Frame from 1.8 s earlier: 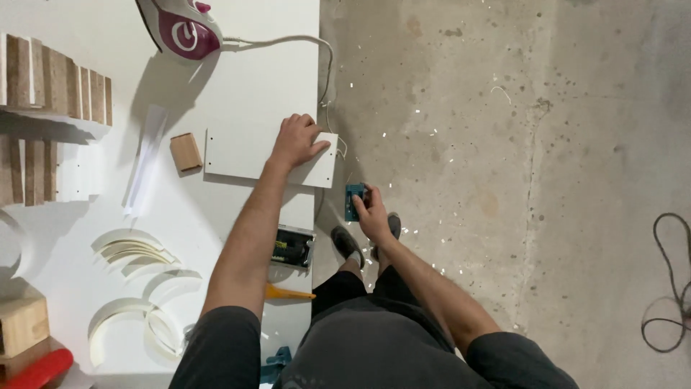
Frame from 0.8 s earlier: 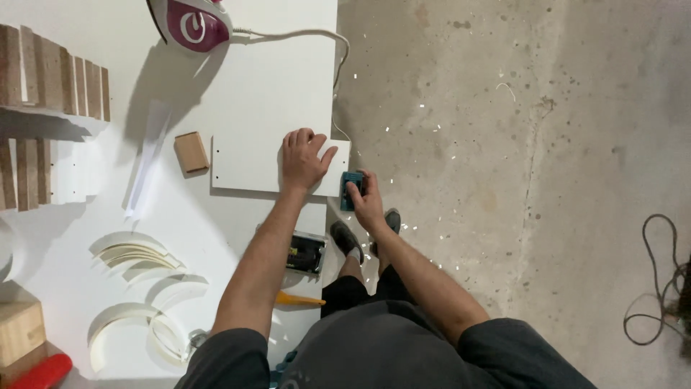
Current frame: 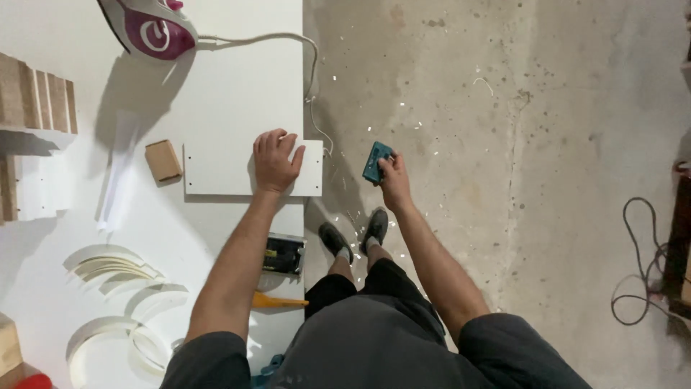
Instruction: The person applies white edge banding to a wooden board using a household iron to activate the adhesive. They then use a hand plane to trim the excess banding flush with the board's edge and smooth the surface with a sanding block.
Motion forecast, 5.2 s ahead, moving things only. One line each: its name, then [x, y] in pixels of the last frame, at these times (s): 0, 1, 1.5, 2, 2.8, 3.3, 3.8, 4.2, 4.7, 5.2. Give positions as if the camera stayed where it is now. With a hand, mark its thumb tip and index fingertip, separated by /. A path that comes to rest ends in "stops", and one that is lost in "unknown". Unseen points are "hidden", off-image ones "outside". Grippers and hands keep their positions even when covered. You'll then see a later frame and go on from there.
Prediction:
small teal edge trimmer: [377, 162] [251, 217] [181, 248] stops
black and white hand sander: [278, 254] [298, 247] [332, 205] [329, 201] [324, 193] [322, 174] [316, 149] [317, 164] [287, 247] [287, 247]
left hand: [305, 145]/[294, 138] [202, 214]/[165, 205] [291, 136]/[280, 141] stops
right hand: [380, 160]/[385, 152] [301, 254]/[299, 233] [332, 197]/[337, 192] [330, 199]/[336, 195] [323, 195]/[329, 186] [321, 178]/[328, 170] [318, 153]/[323, 146] [318, 171]/[327, 165] [258, 267]/[262, 256] [288, 301]/[287, 284]

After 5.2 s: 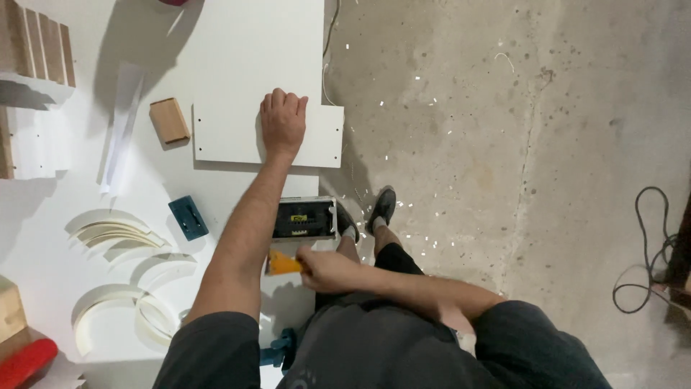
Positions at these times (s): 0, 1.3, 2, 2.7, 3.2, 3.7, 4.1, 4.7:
black and white hand sander: [301, 219] [301, 219] [301, 219] [301, 219] [301, 219] [315, 218] [346, 168] [350, 121]
yellow scraper: [292, 264] [343, 150] [366, 147] [378, 191] [273, 264] [285, 257] stops
left hand: [306, 98]/[295, 110] [308, 97]/[295, 110] [308, 97]/[296, 109] [427, 110]/[408, 81] [301, 106]/[287, 105] stops
right hand: [301, 277]/[300, 260] [340, 142]/[337, 144] [369, 140]/[363, 141] [377, 201]/[377, 191] [276, 267]/[279, 262] [319, 231]/[315, 208] [352, 171]/[354, 160] [353, 124]/[355, 118]

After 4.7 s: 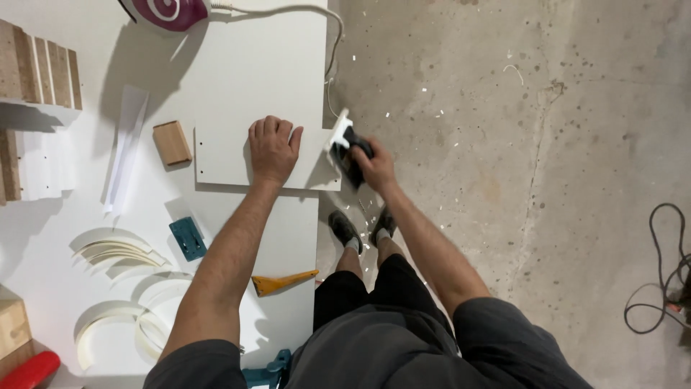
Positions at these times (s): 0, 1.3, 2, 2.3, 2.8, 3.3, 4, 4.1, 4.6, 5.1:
black and white hand sander: [349, 150] [338, 182] [336, 177] [365, 211] [348, 171] [344, 203] [343, 199] [341, 175] [301, 241] [291, 241]
left hand: [303, 129]/[288, 133] [284, 120]/[285, 115] stops
right hand: [353, 149]/[356, 142] [330, 194]/[334, 179] [333, 188]/[336, 176] [377, 195]/[374, 197] [348, 157]/[352, 157] [347, 189]/[355, 196] [337, 198]/[350, 198] [336, 172]/[349, 174] [283, 256]/[290, 241] [332, 185]/[345, 192]

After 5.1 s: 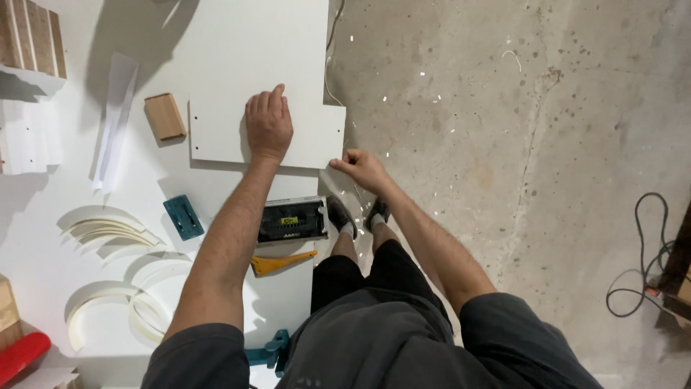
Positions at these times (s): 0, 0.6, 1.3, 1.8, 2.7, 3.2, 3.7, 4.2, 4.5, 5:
white board with drilled holes: [267, 134] [268, 135] [271, 140] [276, 122] stops
black and white hand sander: [290, 220] [290, 220] [290, 220] [290, 220] [292, 224] [353, 177] [350, 172] [351, 155] [350, 168] [350, 123]
left hand: [283, 98]/[283, 86] [285, 100]/[284, 88] [300, 161]/[303, 152] [315, 103]/[306, 93] [319, 107]/[304, 100] [319, 103]/[302, 100] stops
right hand: [332, 165]/[345, 173] [338, 110]/[349, 121] [343, 130]/[333, 147] [347, 146]/[348, 135] [286, 239]/[281, 221] [362, 170]/[365, 173] [355, 162]/[363, 165] [352, 143]/[363, 147] [351, 158]/[361, 161] [348, 111]/[356, 116]

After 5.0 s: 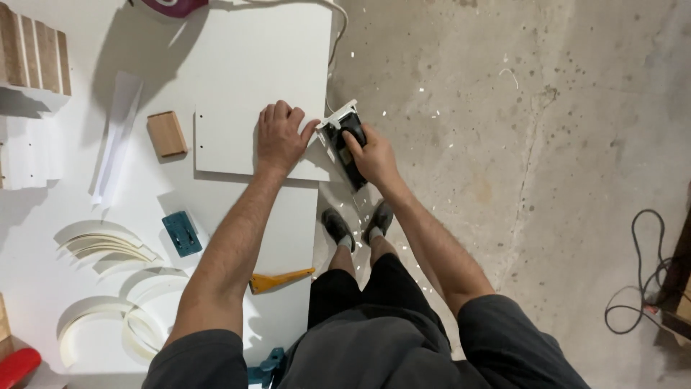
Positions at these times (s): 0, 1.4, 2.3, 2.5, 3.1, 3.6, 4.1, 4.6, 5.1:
black and white hand sander: [347, 144] [295, 236] stops
yellow scraper: [279, 280] [259, 285] [330, 209] [332, 208] [346, 173] [350, 149] [393, 172] [377, 221] [261, 284]
left hand: [320, 121]/[296, 123] [319, 124]/[296, 124] [320, 123]/[298, 123] [320, 123]/[298, 123] [320, 124]/[298, 123] [321, 123]/[300, 124] [350, 139]/[346, 134] [434, 153]/[421, 117] [306, 122]/[286, 120]
right hand: [345, 132]/[353, 137] [261, 288]/[264, 274] [333, 202]/[326, 205] [334, 201]/[327, 202] [346, 163]/[340, 166] [350, 140]/[345, 143] [394, 175]/[386, 172] [375, 229]/[377, 213] [264, 289]/[270, 281]

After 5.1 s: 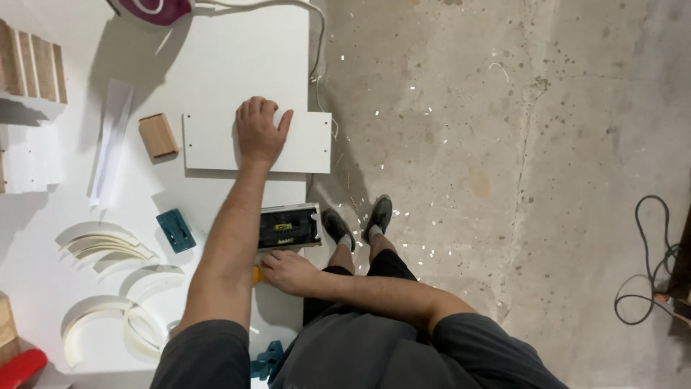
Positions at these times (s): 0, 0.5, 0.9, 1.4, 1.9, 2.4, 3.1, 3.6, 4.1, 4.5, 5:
black and white hand sander: [286, 227] [286, 227] [281, 226] [341, 201] [343, 144] [340, 136] [333, 121] [330, 158] [328, 141] [303, 227] [277, 231]
yellow scraper: [259, 274] [275, 267] stops
right hand: [262, 278]/[267, 271] [326, 131]/[337, 134] [288, 236]/[281, 217] [349, 200]/[354, 186] [346, 135]/[348, 137] [340, 126]/[348, 129] [333, 119]/[341, 114] [330, 166]/[338, 159] [329, 150]/[337, 143] [290, 239]/[301, 229] [328, 164]/[342, 170]

